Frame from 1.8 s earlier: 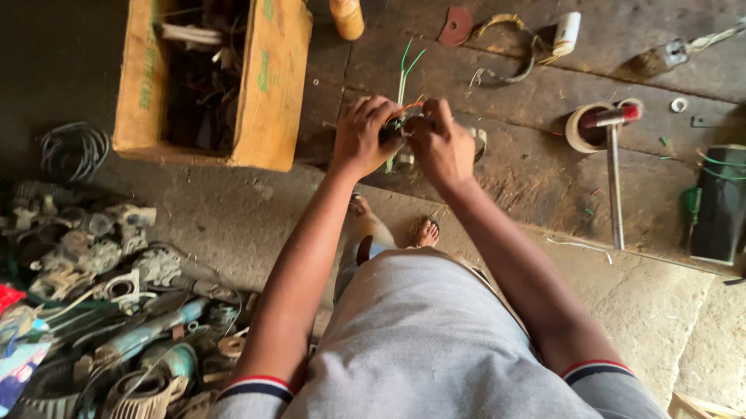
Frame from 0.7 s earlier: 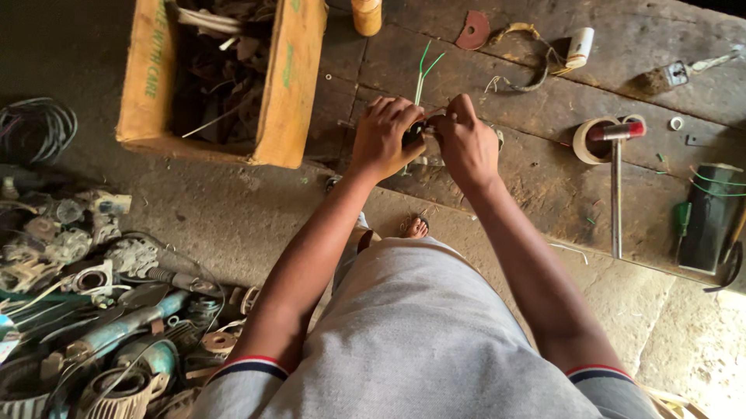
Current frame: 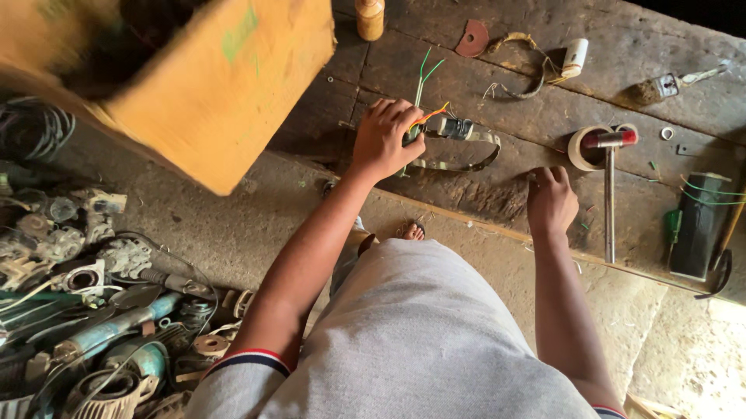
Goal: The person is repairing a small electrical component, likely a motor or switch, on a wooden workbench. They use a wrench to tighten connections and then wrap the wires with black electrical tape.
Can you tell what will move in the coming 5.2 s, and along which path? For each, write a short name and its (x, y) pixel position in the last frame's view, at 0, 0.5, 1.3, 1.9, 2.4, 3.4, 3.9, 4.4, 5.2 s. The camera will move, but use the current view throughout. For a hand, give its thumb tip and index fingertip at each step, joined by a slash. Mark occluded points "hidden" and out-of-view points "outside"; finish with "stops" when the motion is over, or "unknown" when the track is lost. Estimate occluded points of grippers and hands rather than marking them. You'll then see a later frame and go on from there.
small metal socket wrench: hidden (442, 128) (432, 136) (433, 127) (431, 132) stops
right hand: (532, 178)/(535, 173) (440, 136)/(437, 127) (441, 138)/(431, 132) (437, 131)/(435, 121) (442, 125)/(437, 111) (432, 153)/(434, 115) stops

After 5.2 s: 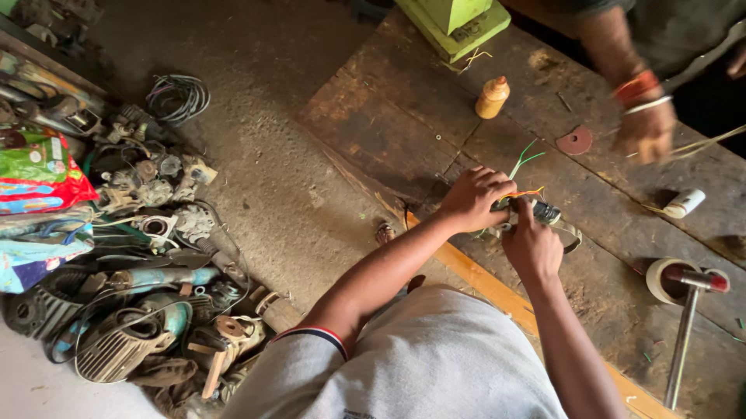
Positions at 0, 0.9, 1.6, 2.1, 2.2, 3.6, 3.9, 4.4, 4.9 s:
right hand: (514, 231)/(521, 201) (511, 226)/(521, 202) (510, 225)/(522, 202) (510, 225)/(519, 202) (509, 225)/(517, 204) (514, 212)/(518, 201) (511, 213)/(516, 204) (512, 215)/(515, 203) (506, 218)/(511, 205)

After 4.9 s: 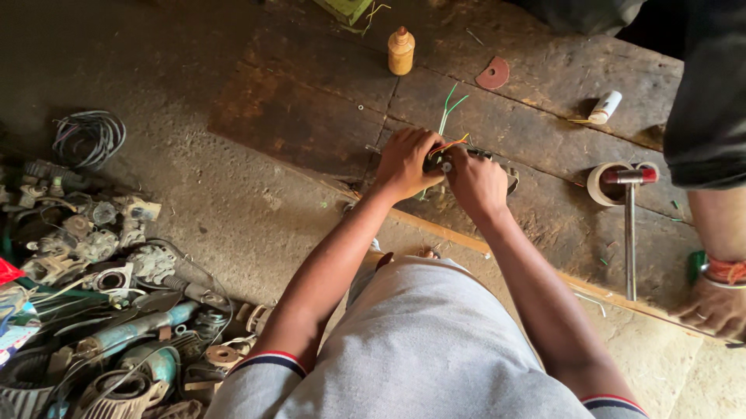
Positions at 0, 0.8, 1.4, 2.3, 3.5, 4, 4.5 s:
small metal socket wrench: (446, 166) (464, 162) (456, 171) (457, 168) (460, 172) (472, 153) (476, 147)
right hand: (450, 168)/(451, 154) (472, 170)/(474, 158) (454, 176)/(458, 169) (457, 178)/(458, 174) (457, 172)/(463, 167) (462, 150)/(467, 147) (465, 146)/(467, 145)

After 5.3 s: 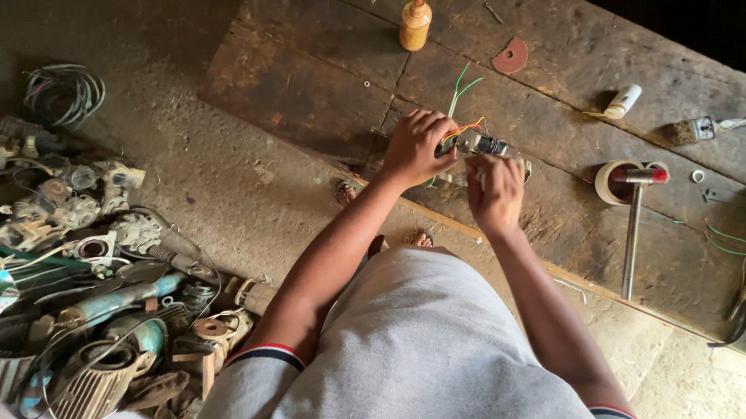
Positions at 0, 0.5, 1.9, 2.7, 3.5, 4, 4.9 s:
small metal socket wrench: (471, 158) (469, 170) (458, 160) (461, 161) (488, 123) (473, 153) (484, 144)
left hand: (457, 147)/(452, 129) (460, 154)/(454, 131) (448, 175)/(457, 128) stops
right hand: (474, 163)/(476, 158) (466, 158)/(464, 152) (458, 175)/(456, 158) (457, 170)/(461, 160) (479, 118)/(481, 116) (470, 165)/(474, 156) (484, 141)/(484, 138)

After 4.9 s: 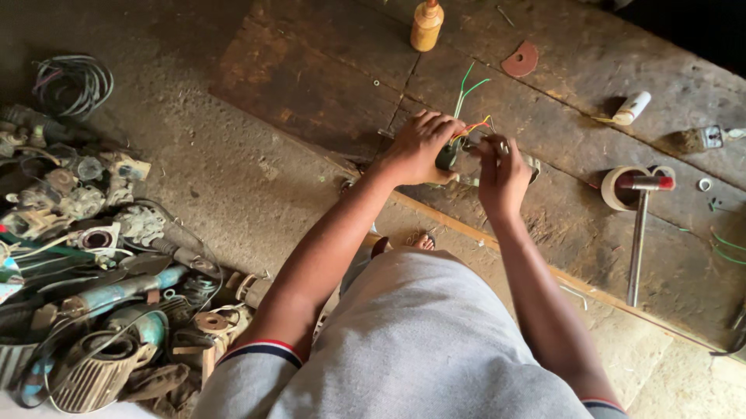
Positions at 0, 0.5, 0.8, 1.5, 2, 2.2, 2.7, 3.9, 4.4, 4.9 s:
small metal socket wrench: (486, 147) (480, 162) (463, 158) (483, 164) (462, 159) (477, 151) (478, 161) (494, 143) (481, 165) (477, 156)
right hand: (486, 144)/(487, 141) (482, 164)/(483, 160) (459, 176)/(462, 164) (484, 162)/(481, 157) (456, 168)/(460, 155) (469, 151)/(470, 145) (479, 164)/(478, 158) (497, 140)/(498, 139) (481, 161)/(485, 160) (471, 152)/(474, 151)

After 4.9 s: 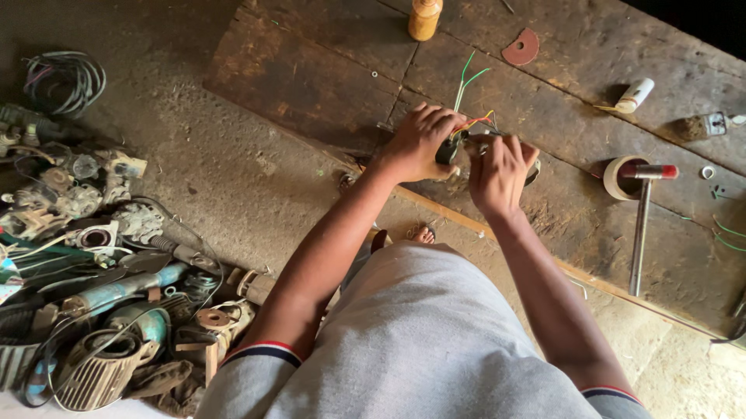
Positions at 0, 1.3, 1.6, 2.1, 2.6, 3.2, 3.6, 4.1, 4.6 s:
right hand: (472, 145)/(474, 144) (464, 152)/(464, 145) (479, 148)/(477, 144) (479, 130)/(476, 130) (471, 156)/(472, 148) (469, 143)/(470, 141) (480, 144)/(479, 142) (468, 152)/(468, 146) (474, 140)/(476, 140)

